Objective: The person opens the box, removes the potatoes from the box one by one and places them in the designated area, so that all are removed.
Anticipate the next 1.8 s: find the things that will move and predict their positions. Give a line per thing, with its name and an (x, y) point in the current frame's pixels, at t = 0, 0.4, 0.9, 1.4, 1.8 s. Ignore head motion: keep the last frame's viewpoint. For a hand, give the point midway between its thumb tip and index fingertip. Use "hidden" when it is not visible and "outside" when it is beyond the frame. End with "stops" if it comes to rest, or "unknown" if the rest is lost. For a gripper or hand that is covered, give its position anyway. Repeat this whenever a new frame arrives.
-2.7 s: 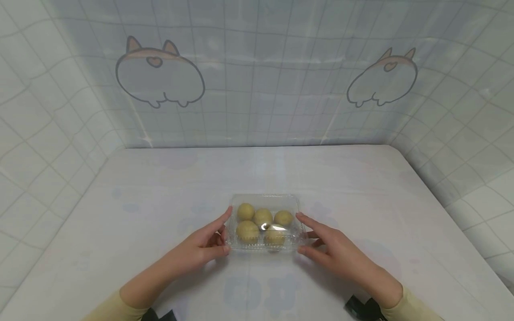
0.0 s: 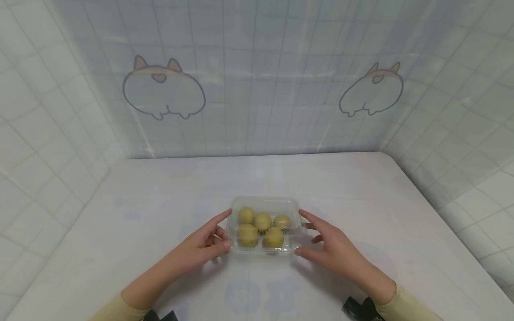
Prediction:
left hand: (223, 228) (222, 226) (222, 216) (224, 213) (222, 208)
right hand: (291, 233) (291, 232) (293, 221) (295, 217) (296, 210)

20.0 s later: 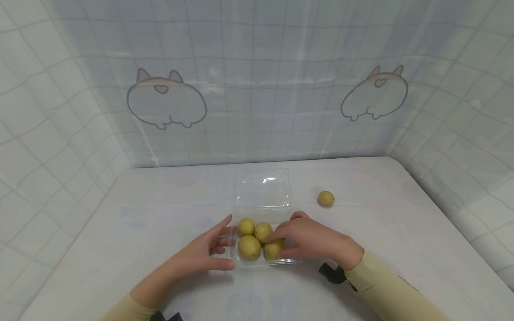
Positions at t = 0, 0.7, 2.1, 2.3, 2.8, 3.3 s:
yellow potato: (274, 248) (274, 247) (278, 230) (278, 227) (280, 216) (289, 204)
right hand: (266, 253) (265, 253) (266, 235) (266, 229) (270, 221) (279, 207)

